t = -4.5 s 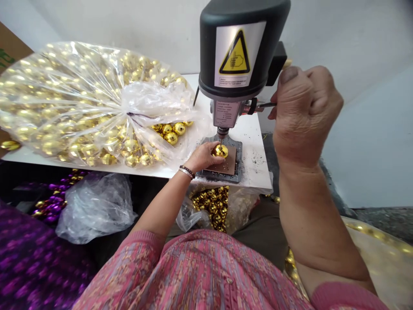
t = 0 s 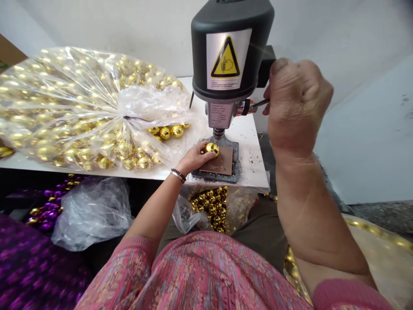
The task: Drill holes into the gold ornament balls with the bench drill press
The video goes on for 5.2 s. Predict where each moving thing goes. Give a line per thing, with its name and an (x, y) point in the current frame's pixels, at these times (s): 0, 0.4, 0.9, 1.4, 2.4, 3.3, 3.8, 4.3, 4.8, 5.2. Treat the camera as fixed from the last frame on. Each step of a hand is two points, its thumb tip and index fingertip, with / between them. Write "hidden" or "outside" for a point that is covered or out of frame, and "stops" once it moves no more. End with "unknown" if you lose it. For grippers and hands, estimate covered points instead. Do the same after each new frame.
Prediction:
gold ornament ball: (212, 150) (217, 153) (218, 152) (219, 153) (219, 171) hidden hidden hidden hidden hidden
gold ornament ball: hidden hidden hidden hidden hidden (197, 147) (212, 150) (217, 152) stops
drill press lever with red grip: (267, 102) (269, 94) (261, 112) (259, 123) (271, 103) (271, 93) (269, 83) (270, 94) (259, 122) (258, 123)
left hand: (216, 153)/(215, 145) (219, 161)/(218, 150) (221, 161)/(220, 147) (222, 161)/(221, 153) (201, 155)/(202, 146) (204, 148)/(205, 143) (217, 157)/(214, 147) (221, 162)/(219, 146) (221, 162)/(221, 149) (222, 162)/(222, 151)
right hand: (268, 59)/(275, 94) (272, 38)/(279, 77) (264, 101)/(267, 120) (260, 127)/(256, 135) (281, 71)/(273, 98) (278, 48)/(276, 78) (281, 24)/(269, 46) (273, 45)/(284, 78) (257, 125)/(257, 134) (258, 131)/(256, 136)

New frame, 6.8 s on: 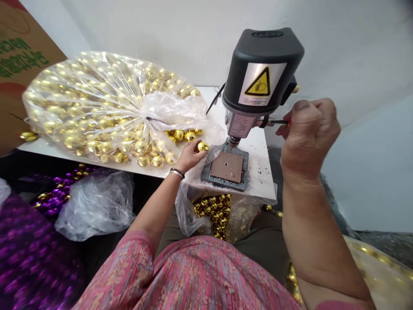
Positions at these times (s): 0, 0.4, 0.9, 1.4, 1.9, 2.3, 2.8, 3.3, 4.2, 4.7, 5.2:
gold ornament ball: (203, 147) (218, 155) (226, 159) (228, 159) (229, 160) (229, 159) (222, 182) hidden hidden hidden hidden
drill press lever with red grip: (286, 122) (285, 119) (288, 111) (279, 129) (274, 135) (272, 138) (290, 119) (286, 121) (285, 118) (287, 118) (278, 125)
left hand: (204, 152)/(204, 142) (222, 160)/(220, 153) (227, 166)/(228, 155) (230, 169)/(230, 154) (231, 168)/(232, 158) (231, 169)/(231, 157) (223, 178)/(225, 163) (195, 143)/(194, 134) (225, 161)/(224, 158) (230, 165)/(229, 158) (230, 167)/(229, 152)
right hand: (298, 99)/(290, 121) (294, 92)/(293, 114) (296, 70)/(300, 98) (277, 126)/(281, 139) (274, 142)/(269, 146) (271, 145)/(269, 149) (300, 95)/(295, 114) (299, 98)/(292, 120) (297, 88)/(293, 113) (288, 85)/(298, 108) (276, 120)/(276, 132)

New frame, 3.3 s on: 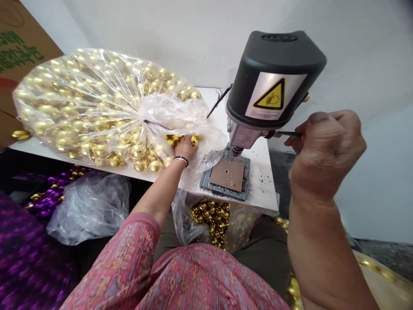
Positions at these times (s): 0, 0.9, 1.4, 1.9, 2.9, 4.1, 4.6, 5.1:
gold ornament ball: hidden (222, 163) (229, 166) (229, 165) (230, 166) hidden hidden hidden
gold ornament ball: hidden hidden hidden hidden hidden hidden (212, 161) (222, 164)
drill press lever with red grip: (296, 134) (295, 131) (297, 131) (287, 138) (283, 150) (297, 136) (299, 129) (295, 112)
left hand: (195, 147)/(194, 137) (225, 168)/(224, 165) (231, 173)/(230, 165) (231, 175)/(230, 158) (233, 175)/(232, 167) (189, 141)/(186, 136) (214, 167)/(216, 157) (225, 171)/(222, 160)
right hand: (313, 111)/(302, 133) (311, 100)/(305, 126) (300, 96)/(311, 122) (285, 133)/(283, 144) (278, 161)/(272, 162) (312, 119)/(300, 135) (320, 93)/(313, 122) (324, 54)/(312, 77)

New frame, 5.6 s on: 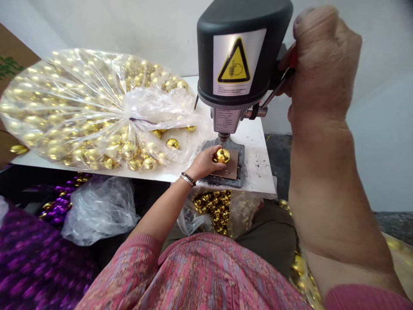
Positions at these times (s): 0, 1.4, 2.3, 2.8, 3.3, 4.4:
gold ornament ball: (172, 144) (172, 144) (184, 143) (212, 156) (220, 156) (221, 156)
drill press lever with red grip: hidden (277, 112) (276, 111) (277, 110) (276, 112) (276, 87)
left hand: (224, 166)/(224, 148) (226, 167)/(224, 155) (189, 149)/(186, 137) (216, 161)/(215, 149) (220, 163)/(221, 148) (221, 165)/(222, 150)

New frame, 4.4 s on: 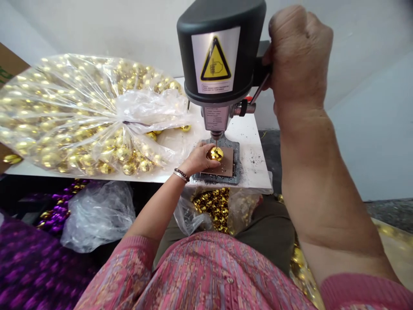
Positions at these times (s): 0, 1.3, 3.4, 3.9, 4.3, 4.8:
large clear bag of gold balls: (89, 115) (89, 115) hidden hidden (92, 124) (85, 131)
drill press lever with red grip: (263, 84) (254, 122) (259, 111) stops
right hand: (279, 10)/(271, 43) (252, 125)/(252, 141) (262, 91)/(268, 116) (258, 86)/(262, 111) (254, 88)/(259, 112) (260, 90)/(264, 113)

